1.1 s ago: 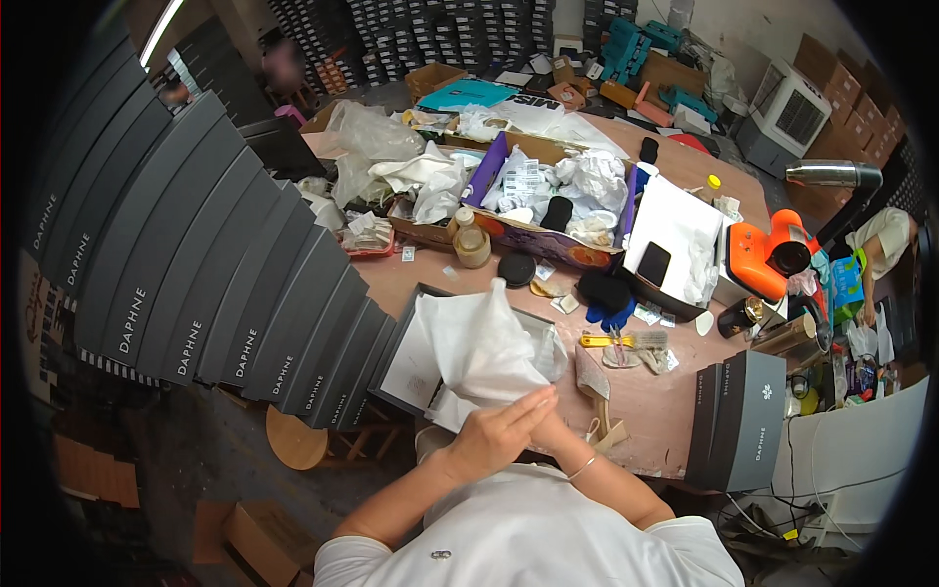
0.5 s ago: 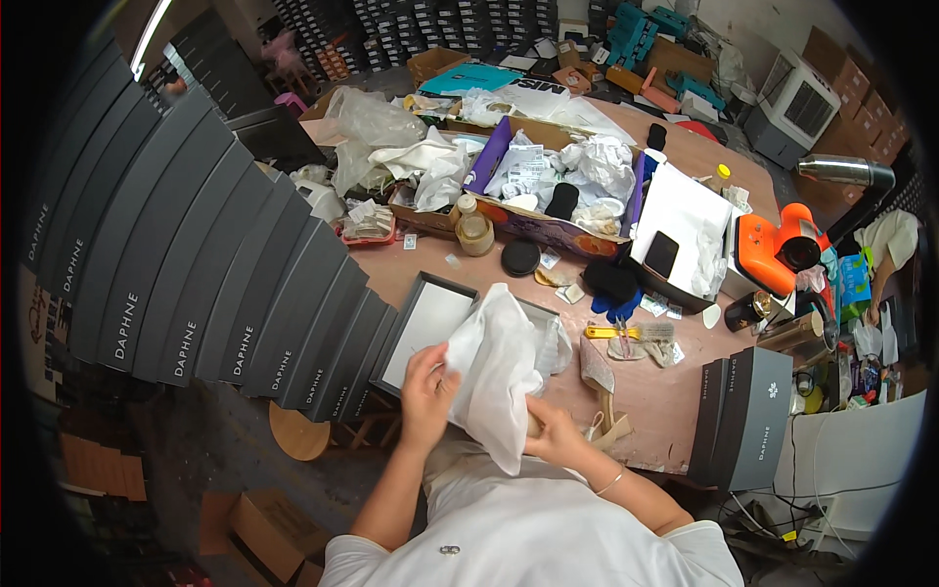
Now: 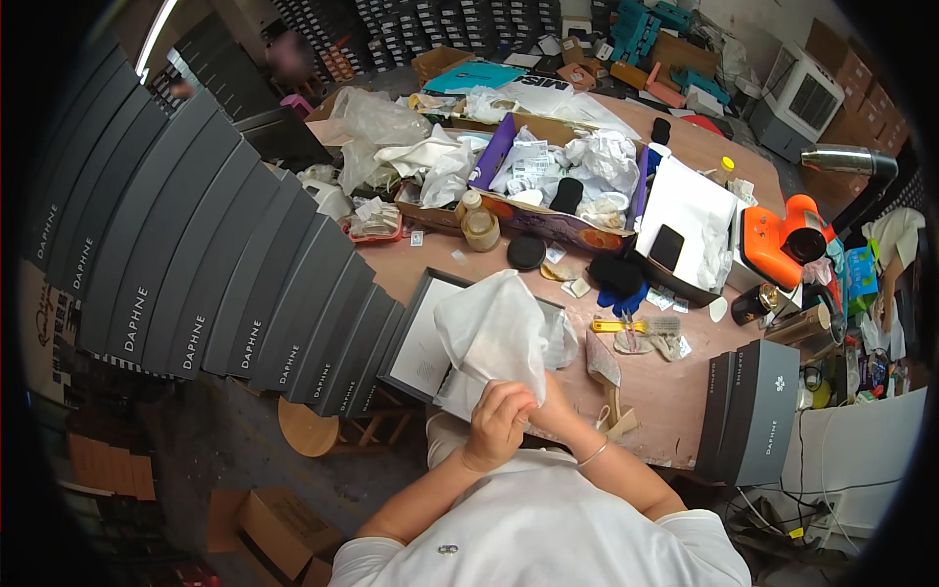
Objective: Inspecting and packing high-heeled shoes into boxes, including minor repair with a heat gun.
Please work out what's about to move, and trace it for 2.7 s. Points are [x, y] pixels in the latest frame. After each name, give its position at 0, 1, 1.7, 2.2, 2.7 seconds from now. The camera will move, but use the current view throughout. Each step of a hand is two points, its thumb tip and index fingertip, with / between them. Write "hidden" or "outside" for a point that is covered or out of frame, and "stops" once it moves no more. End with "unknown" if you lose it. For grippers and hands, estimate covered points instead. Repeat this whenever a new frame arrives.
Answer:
shoe in white dust bag: [493, 335] [469, 350] [646, 386] [491, 368] [482, 340]
empty white dust bag: hidden hidden [498, 333] [429, 303] [426, 368]
left hand: [530, 405]/[524, 402] [462, 391]/[429, 369] [484, 295]/[486, 294] [404, 330]/[411, 325] [420, 383]/[421, 342]
right hand: [506, 396]/[506, 366] [506, 363]/[521, 323] [659, 401]/[636, 387] [489, 379]/[517, 356] [445, 367]/[446, 367]

